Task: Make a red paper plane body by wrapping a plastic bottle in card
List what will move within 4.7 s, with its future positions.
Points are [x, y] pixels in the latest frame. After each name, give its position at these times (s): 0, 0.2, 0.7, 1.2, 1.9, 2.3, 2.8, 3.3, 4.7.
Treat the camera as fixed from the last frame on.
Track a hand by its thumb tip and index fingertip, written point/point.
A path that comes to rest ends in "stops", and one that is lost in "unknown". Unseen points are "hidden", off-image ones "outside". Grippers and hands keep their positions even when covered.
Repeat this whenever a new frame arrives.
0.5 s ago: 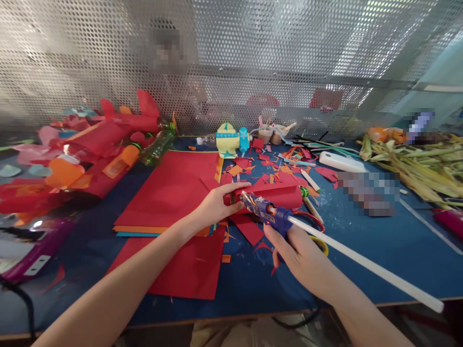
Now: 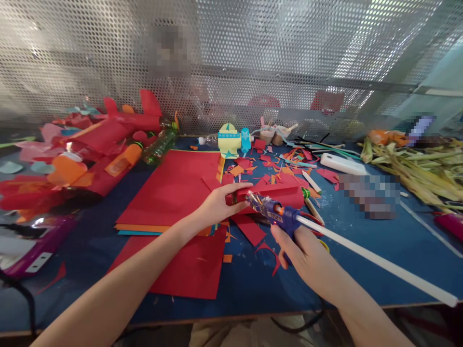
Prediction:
blue hot glue gun: [277, 215] [277, 215] [290, 212] [288, 210] [318, 206] [296, 205] [324, 203] [332, 205] [343, 201]

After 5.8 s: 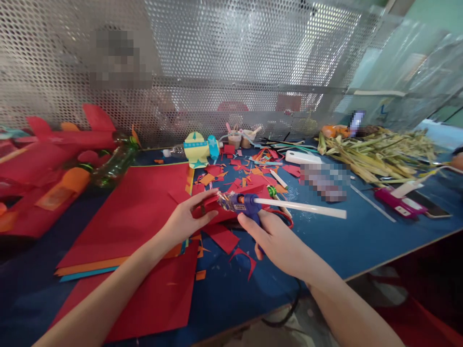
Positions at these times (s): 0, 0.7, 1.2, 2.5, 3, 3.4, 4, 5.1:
blue hot glue gun: [245, 205] [268, 199] [288, 195] [275, 199] [292, 194] [249, 205] [241, 206] [249, 203]
right hand: [239, 216]/[246, 233] [263, 207]/[274, 227] [279, 200]/[286, 219] [268, 206]/[280, 227] [284, 200]/[292, 222] [243, 215]/[255, 237] [235, 217]/[245, 234] [242, 212]/[254, 234]

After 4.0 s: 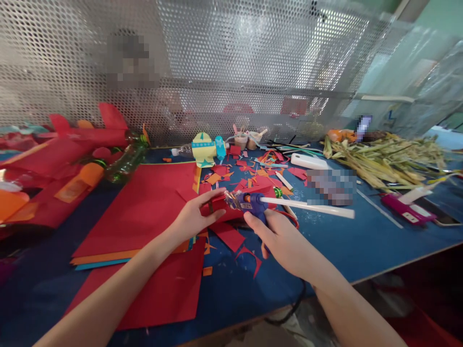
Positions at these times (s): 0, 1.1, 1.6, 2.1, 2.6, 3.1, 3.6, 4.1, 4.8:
blue hot glue gun: [250, 204] [257, 202] [253, 202] [292, 201] [322, 212] [315, 203] [305, 190] stops
right hand: [244, 214]/[253, 232] [251, 210]/[261, 232] [246, 210]/[258, 231] [286, 207]/[286, 229] [326, 217]/[321, 207] [281, 202]/[276, 173] [265, 197]/[259, 183] [272, 183]/[268, 178] [266, 186]/[263, 185]

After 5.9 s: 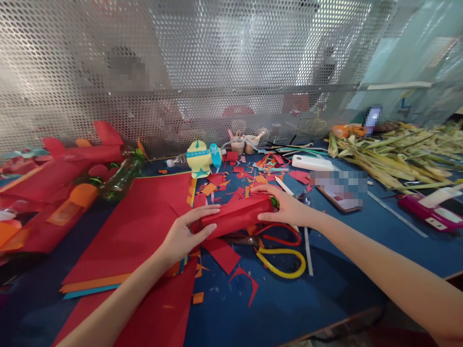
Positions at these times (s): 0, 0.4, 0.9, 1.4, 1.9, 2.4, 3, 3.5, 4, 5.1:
plastic bottle wrapped in red card: [237, 215] [235, 214] [234, 214] [235, 214] [235, 215] [235, 215] [236, 216] [239, 214] [237, 218] [231, 206]
left hand: [216, 225]/[219, 212] [217, 221]/[217, 206] [217, 217]/[217, 205] [219, 218]/[218, 208] [218, 218]/[219, 210] [218, 218]/[219, 211] [217, 220]/[221, 215] [209, 228]/[222, 218] [209, 235]/[222, 225] [203, 213]/[199, 193]
right hand: [259, 216]/[252, 194] [252, 211]/[249, 192] [250, 206]/[250, 187] [250, 207]/[250, 190] [251, 207]/[252, 197] [252, 206]/[253, 198] [252, 208]/[257, 206] [267, 213]/[258, 208] [237, 242]/[222, 217] [266, 181]/[263, 175]

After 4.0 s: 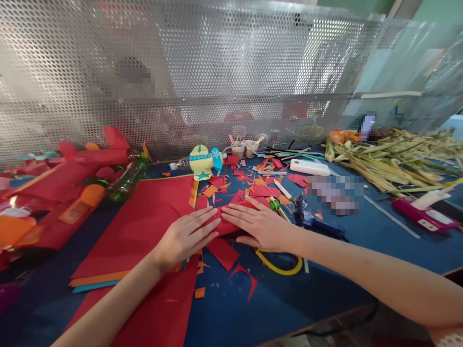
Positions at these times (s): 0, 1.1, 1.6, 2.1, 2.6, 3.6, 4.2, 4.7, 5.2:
plastic bottle wrapped in red card: [237, 217] [231, 206] [256, 201] [252, 213] [243, 208] [246, 196] [236, 199] [233, 202] [225, 217]
left hand: [210, 233]/[223, 223] [205, 212]/[202, 194] [244, 233]/[238, 206] [253, 247]/[237, 208] [255, 250]/[245, 215] [243, 241]/[230, 200] [240, 230]/[237, 208] [242, 231]/[236, 208] [230, 223]/[229, 213]
right hand: [237, 239]/[223, 216] [264, 182]/[262, 177] [259, 215]/[248, 200] [251, 251]/[243, 210] [248, 248]/[239, 214] [246, 238]/[242, 207] [245, 239]/[243, 204] [246, 235]/[242, 206] [246, 247]/[237, 214]

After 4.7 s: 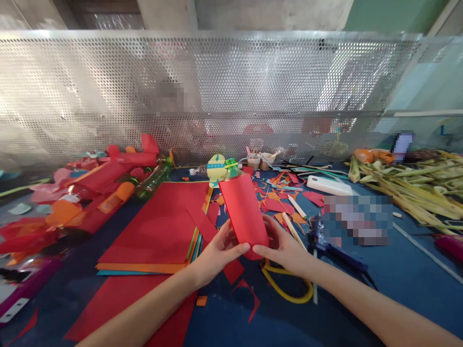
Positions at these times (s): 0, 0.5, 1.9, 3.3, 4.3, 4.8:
plastic bottle wrapped in red card: [244, 212] [235, 226] [232, 222] [235, 222] [246, 217] [250, 223]
left hand: [249, 243]/[246, 219] [239, 233]/[239, 222] [232, 218]/[238, 219] [193, 190]/[200, 191] [195, 194]/[199, 190] [218, 234]/[220, 207]
right hand: [254, 248]/[252, 218] [252, 260]/[246, 225] [249, 248]/[249, 230] [261, 235]/[255, 215] [270, 221]/[266, 206] [277, 211]/[272, 198]

